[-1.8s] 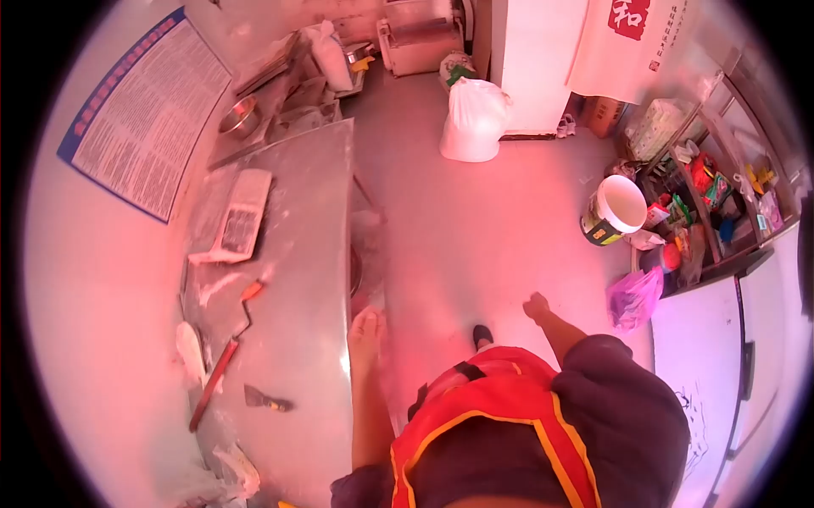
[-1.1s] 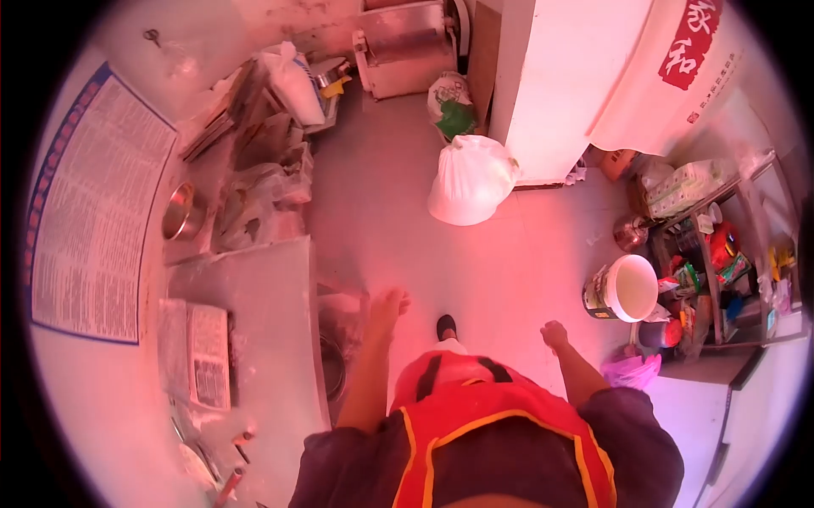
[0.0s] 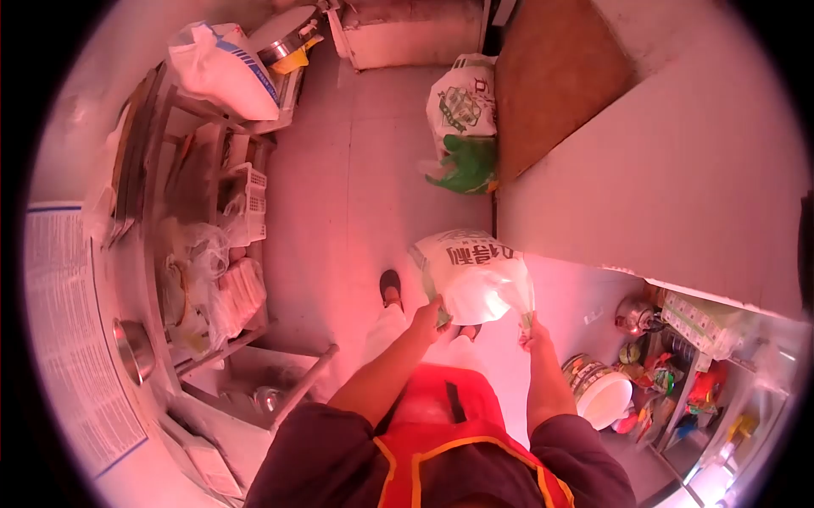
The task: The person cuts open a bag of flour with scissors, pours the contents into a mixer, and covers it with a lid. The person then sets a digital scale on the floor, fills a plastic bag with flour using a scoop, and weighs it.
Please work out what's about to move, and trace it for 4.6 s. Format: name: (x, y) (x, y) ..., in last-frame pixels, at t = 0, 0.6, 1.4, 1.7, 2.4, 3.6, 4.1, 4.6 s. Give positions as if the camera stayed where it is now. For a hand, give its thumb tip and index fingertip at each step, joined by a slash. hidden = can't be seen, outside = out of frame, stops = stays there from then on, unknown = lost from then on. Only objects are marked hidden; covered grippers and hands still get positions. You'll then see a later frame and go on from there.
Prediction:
white flour sack with green corners: (473, 277) (442, 272) (448, 266) (470, 243) stops
left hand: (439, 294)/(443, 300) (370, 262)/(370, 264) (361, 256)/(371, 267) (416, 239)/(385, 226) (166, 143)/(214, 134) (85, 265)/(91, 266) (65, 229)/(70, 229) (82, 167)/(92, 160)
right hand: (535, 309)/(525, 317) (491, 286)/(482, 290) (550, 278)/(528, 286) (544, 294)/(529, 290) (242, 175)/(254, 145) unknown

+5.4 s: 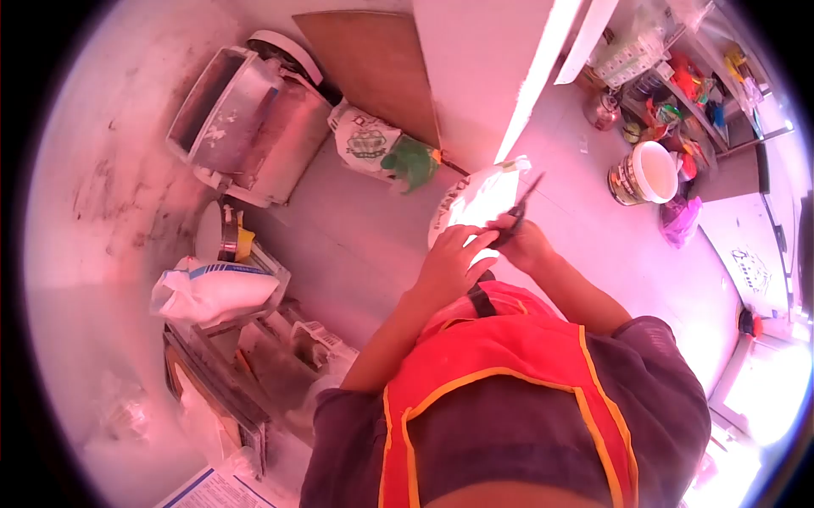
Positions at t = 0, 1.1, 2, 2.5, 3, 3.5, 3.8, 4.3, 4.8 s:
white flour sack with green corners: (476, 203) (498, 200) (506, 186) (500, 182) (490, 185) (477, 201) (473, 202) (473, 197) (482, 200)
black scissors: (513, 216) (537, 172) (545, 154) (551, 165) (559, 156) (559, 181) (524, 225) (484, 240) (454, 269)
left hand: (487, 256)/(493, 235) (515, 159)/(510, 156) (521, 163)/(520, 160) (526, 172)/(529, 168) (525, 167)/(523, 161) (450, 221)/(443, 218) (448, 239)/(439, 235) stops
right hand: (500, 222)/(490, 220) (522, 169)/(524, 172) (538, 161)/(539, 155) (541, 170)/(545, 169) (545, 162)/(550, 163) (545, 185)/(551, 184) (511, 231)/(515, 229) (472, 245)/(478, 243) (450, 259)/(445, 264)

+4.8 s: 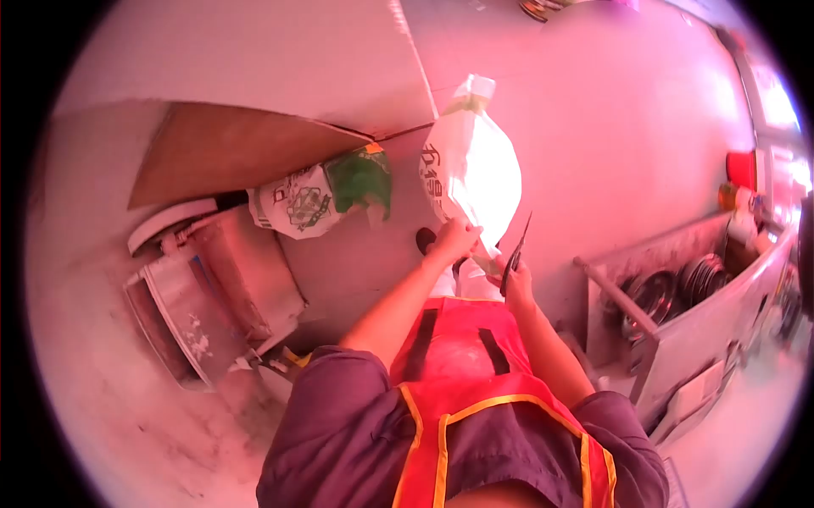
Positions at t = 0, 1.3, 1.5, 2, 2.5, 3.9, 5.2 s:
white flour sack with green corners: (472, 165) (545, 242) (548, 257) (556, 267) (561, 267) (560, 271) (544, 258)
black scissors: (514, 259) (514, 304) (518, 297) (518, 304) (522, 301) (515, 303) (470, 329)
left hand: (481, 230)/(473, 240) (496, 284)/(506, 278) (500, 285)/(509, 284) (492, 284)/(496, 285) (497, 288)/(504, 287) (492, 293)/(495, 291) (499, 287)/(494, 289)
right hand: (502, 255)/(500, 260) (505, 293)/(506, 295) (505, 291)/(511, 285) (506, 298)/(508, 302) (508, 290)/(512, 293) (508, 288)/(509, 296) (479, 328)/(454, 333)

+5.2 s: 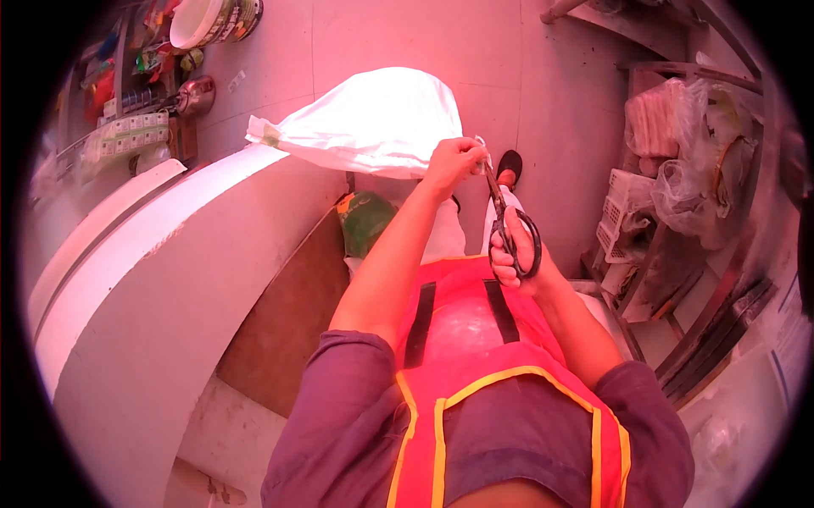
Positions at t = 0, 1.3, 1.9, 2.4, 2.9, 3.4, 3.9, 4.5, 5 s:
white flour sack with green corners: (375, 123) (377, 120) (376, 116) (386, 121) (386, 121) (362, 133) (380, 128) stops
black scissors: (507, 222) (507, 217) (531, 237) (510, 145) (556, 156) (517, 149) (202, 228) (442, 215) (555, 245)
left hand: (484, 152)/(487, 157) (488, 152)/(485, 156) (489, 140)/(488, 144) (493, 144)/(490, 148) (351, 99)/(346, 120) (194, 209)/(197, 239) outside (267, 174)/(268, 171) (237, 169)/(246, 166)
right hand: (514, 208)/(500, 245) (512, 203)/(503, 238) (531, 210)/(520, 241) (484, 159)/(495, 154) (528, 153)/(541, 156) (484, 151)/(490, 153) (187, 209)/(200, 213) (431, 208)/(441, 205) (534, 219)/(548, 222)

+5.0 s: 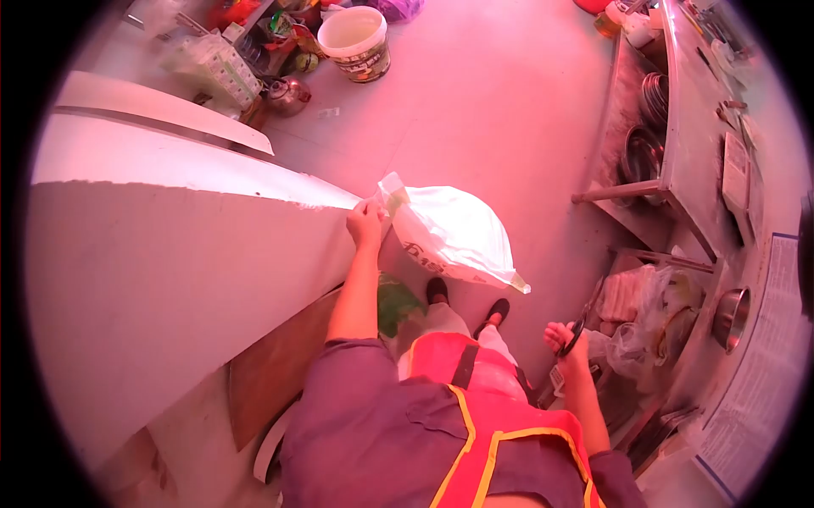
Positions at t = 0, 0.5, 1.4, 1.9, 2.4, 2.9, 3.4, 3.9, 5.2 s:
black scissors: (572, 338) (679, 224) (705, 189) (705, 189) (705, 189) (705, 189) (705, 189) (705, 189) hidden
white stitching string: hidden (221, 311) outside outside outside (658, 449) (773, 160) hidden hidden
left hand: (372, 201)/(376, 204) (193, 335)/(192, 314) outside outside outside (649, 465)/(649, 450) (712, 241)/(707, 215) (508, 293)/(494, 290) (511, 288)/(510, 287)
right hand: (560, 325)/(566, 329) (665, 224)/(664, 226) (526, 305)/(508, 294) outside unknown

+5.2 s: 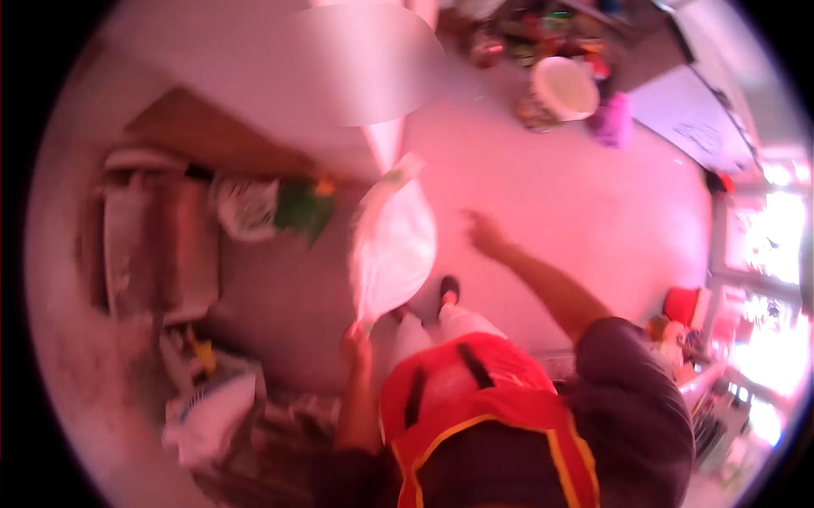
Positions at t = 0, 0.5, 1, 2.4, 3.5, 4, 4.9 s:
left hand: (359, 324)/(360, 323) (362, 321)/(360, 318) (371, 322)/(358, 311) (368, 283)/(365, 276) (374, 290)/(369, 282) (369, 287)/(366, 279) (367, 319)/(346, 313)
right hand: (464, 230)/(457, 220) (377, 214)/(393, 205) (392, 224)/(392, 221) (438, 204)/(441, 188) (404, 156)/(405, 154) (413, 143)/(409, 141) (380, 269)/(378, 270)

